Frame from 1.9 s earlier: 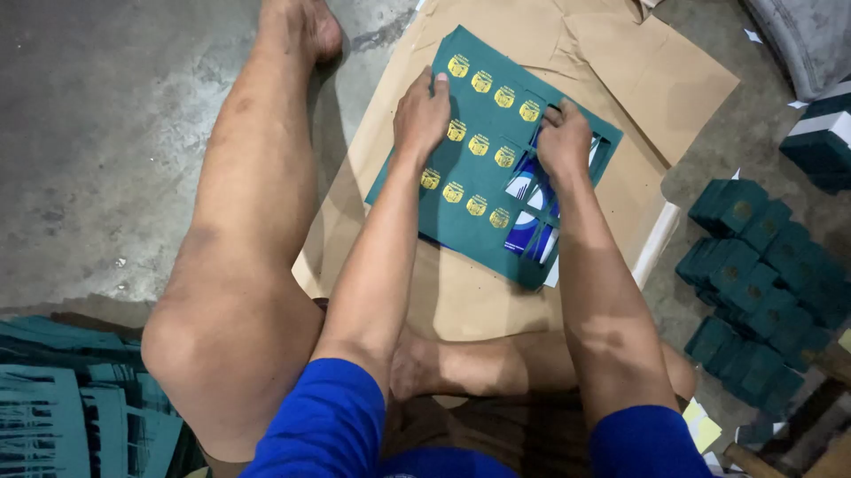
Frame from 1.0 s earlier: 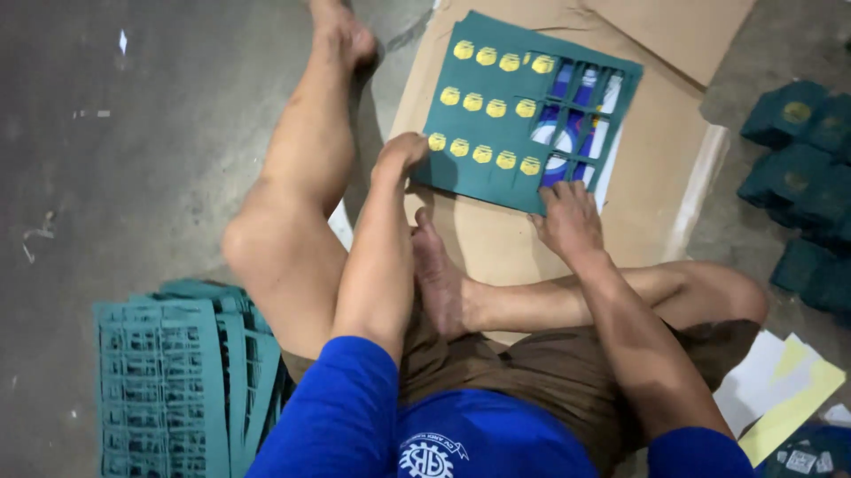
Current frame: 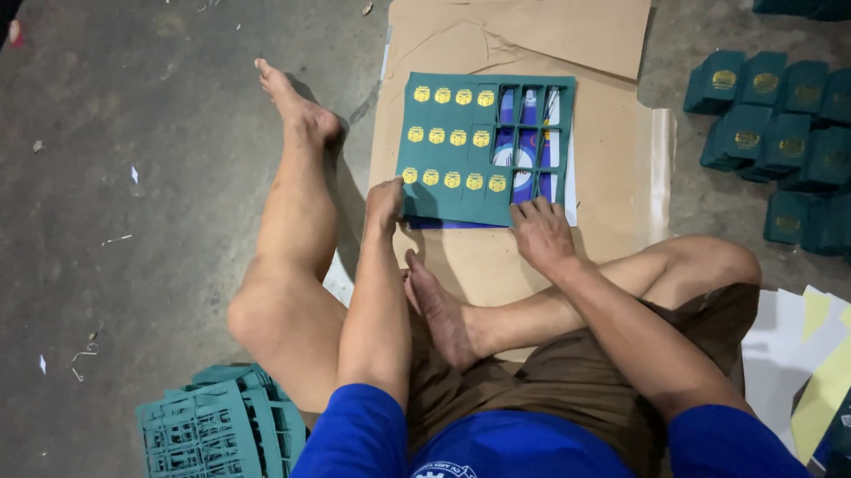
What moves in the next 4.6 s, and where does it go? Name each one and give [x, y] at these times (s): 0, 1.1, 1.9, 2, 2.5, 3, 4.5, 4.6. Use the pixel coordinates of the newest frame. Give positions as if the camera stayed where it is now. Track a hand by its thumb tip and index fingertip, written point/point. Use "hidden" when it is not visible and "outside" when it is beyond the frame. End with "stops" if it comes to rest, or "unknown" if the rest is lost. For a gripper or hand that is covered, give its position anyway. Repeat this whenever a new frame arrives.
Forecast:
stack of green die-cut sheets with gold logos: [484, 149] [460, 141] [468, 138] [468, 137] [480, 144] stops
left hand: [400, 177]/[403, 188] [477, 161]/[471, 156] [474, 168]/[477, 153] stops
right hand: [512, 232]/[513, 207] [502, 207]/[511, 178] [504, 195]/[506, 194] [505, 194]/[505, 195] [510, 174]/[513, 189] [514, 178]/[504, 189] [503, 180]/[499, 186] [501, 180]/[495, 186]

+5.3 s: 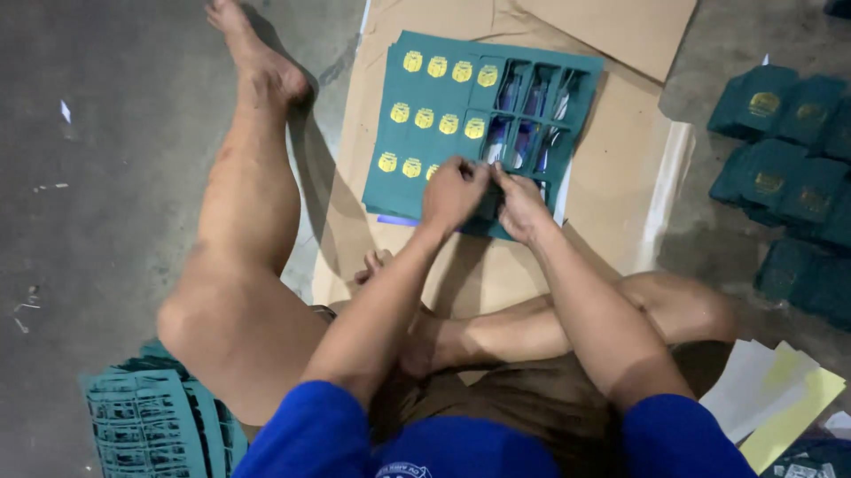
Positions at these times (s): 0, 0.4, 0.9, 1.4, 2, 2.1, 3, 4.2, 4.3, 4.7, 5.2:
bundle of small green tags: [488, 194] [486, 187] [484, 187] [484, 180] [479, 188] [480, 188] [501, 148] [521, 182] [524, 181] [529, 187] [525, 191]
left hand: [485, 163]/[469, 170] [496, 184]/[480, 177] [491, 172]/[481, 176] [494, 172]/[471, 163] [479, 171]/[479, 167] [481, 166]/[481, 162] [478, 123]/[485, 122] [509, 147]/[511, 154] [511, 147]/[516, 158] [507, 158]/[519, 189] [519, 163]/[539, 200]
right hand: [499, 166]/[485, 176] [499, 158]/[478, 171] [497, 157]/[482, 167] [497, 158]/[486, 179] [502, 153]/[498, 167] [502, 158]/[488, 163] [484, 168]/[506, 144] [530, 195]/[538, 179] [534, 190]/[539, 183] [557, 179]/[549, 196] [572, 174]/[551, 182]

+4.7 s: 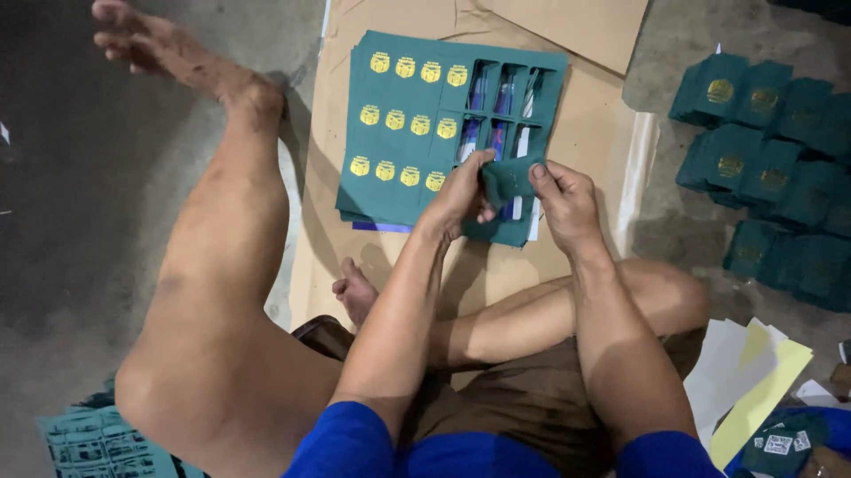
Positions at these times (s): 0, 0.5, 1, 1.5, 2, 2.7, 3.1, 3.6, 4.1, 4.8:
bundle of small green tags: [509, 179] [507, 183] [502, 185] [478, 173] [492, 171] [500, 175] [493, 178] [500, 171] [512, 170] [514, 171]
left hand: [486, 151]/[500, 183] [498, 156]/[521, 191] [493, 156]/[509, 194] [470, 137]/[478, 137] [525, 167]/[515, 157] [494, 144]/[482, 137] [481, 145]/[485, 151] [479, 134]/[499, 151] [482, 136]/[490, 168] [488, 135]/[495, 168]
right hand: [537, 170]/[530, 187] [551, 163]/[531, 173] [555, 163]/[531, 167] [499, 189]/[498, 164] [507, 192]/[491, 169] [500, 186]/[529, 143] [515, 183]/[514, 162] [524, 173]/[522, 177] [547, 166]/[529, 167] [556, 164]/[534, 163]

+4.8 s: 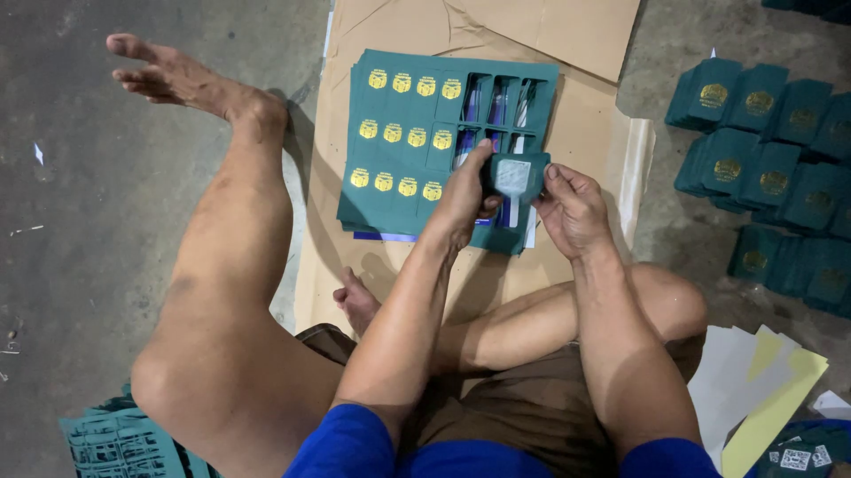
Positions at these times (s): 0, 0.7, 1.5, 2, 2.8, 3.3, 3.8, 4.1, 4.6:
left hand: [485, 142]/[494, 174] [484, 150]/[510, 177] [487, 149]/[507, 175] [486, 150]/[509, 177] [484, 150]/[506, 177] [484, 146]/[510, 173] [496, 157]/[506, 177] stops
right hand: [556, 168]/[533, 168] [552, 173]/[532, 172] [551, 177]/[536, 180] [550, 179]/[529, 178] [553, 174]/[541, 177] [552, 172]/[540, 177] [526, 184]/[519, 167] [539, 171]/[531, 165] [548, 168]/[536, 166]

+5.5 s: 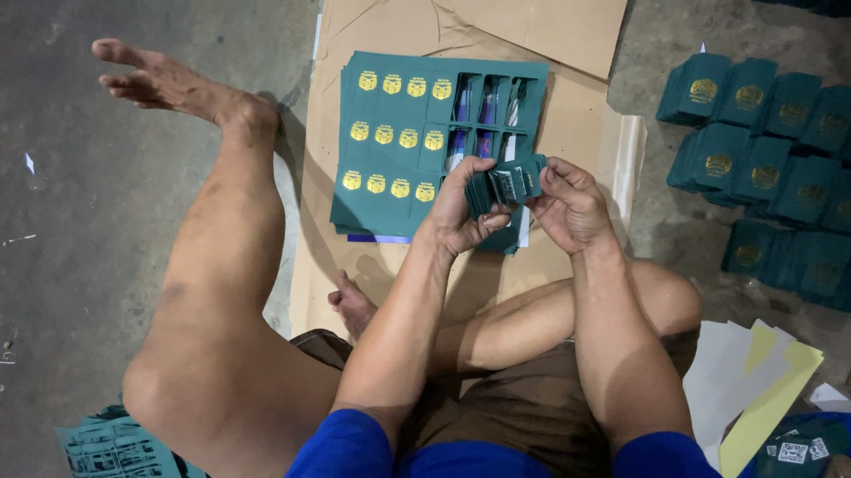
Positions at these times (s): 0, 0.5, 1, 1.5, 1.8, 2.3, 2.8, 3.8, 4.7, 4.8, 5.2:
bundle of small green tags: [501, 186] [499, 187] [499, 188] [499, 188] [498, 185] [503, 172] [511, 172] [511, 163] stops
left hand: [488, 159]/[504, 183] [487, 162]/[507, 186] [488, 163]/[508, 187] [488, 163]/[506, 188] [481, 163]/[505, 184] [475, 163]/[501, 166] [487, 168]/[514, 173] [487, 157]/[511, 156] stops
right hand: [549, 173]/[537, 168] [553, 172]/[541, 169] [552, 174]/[539, 171] [553, 174]/[539, 170] [547, 167]/[542, 158] [527, 173]/[534, 145] [539, 165]/[544, 151] [522, 171]/[549, 144] [527, 169]/[545, 159] [529, 174]/[543, 166] [543, 173]/[541, 163]

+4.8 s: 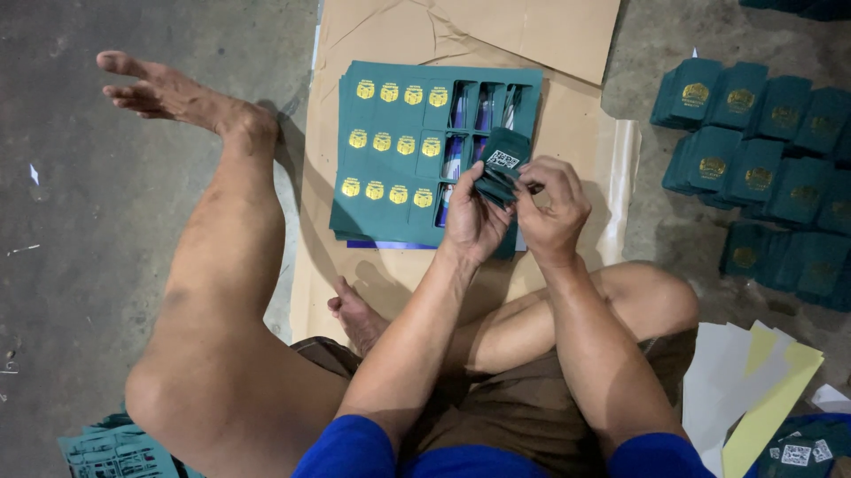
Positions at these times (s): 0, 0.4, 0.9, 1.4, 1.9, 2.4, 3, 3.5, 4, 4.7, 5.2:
bundle of small green tags: [501, 167] [506, 168] [511, 169] [481, 182] [457, 202] [464, 204] [457, 204] [452, 202] [442, 182] [414, 193] [444, 187]
single green tag with QR code: hidden [510, 155] [554, 164] [595, 222] [638, 324] [634, 363] [765, 412] [767, 390] hidden hidden hidden
left hand: [479, 160]/[505, 161] [483, 163]/[504, 162] [488, 160]/[513, 163] [457, 177]/[487, 177] [435, 199]/[470, 199] [446, 200]/[481, 202] [438, 196]/[473, 199] [435, 197]/[458, 199] [420, 175]/[449, 179] [397, 187]/[430, 178] [430, 180]/[477, 179]
right hand: [517, 178]/[530, 170] [531, 177]/[528, 167] [568, 169]/[583, 164] [592, 244]/[632, 211] [620, 342]/[674, 330] [629, 374]/[657, 373] [724, 424]/[748, 423] [726, 396]/[721, 396] [761, 370]/[749, 371] [786, 176]/[794, 170] [655, 381]/[666, 376]

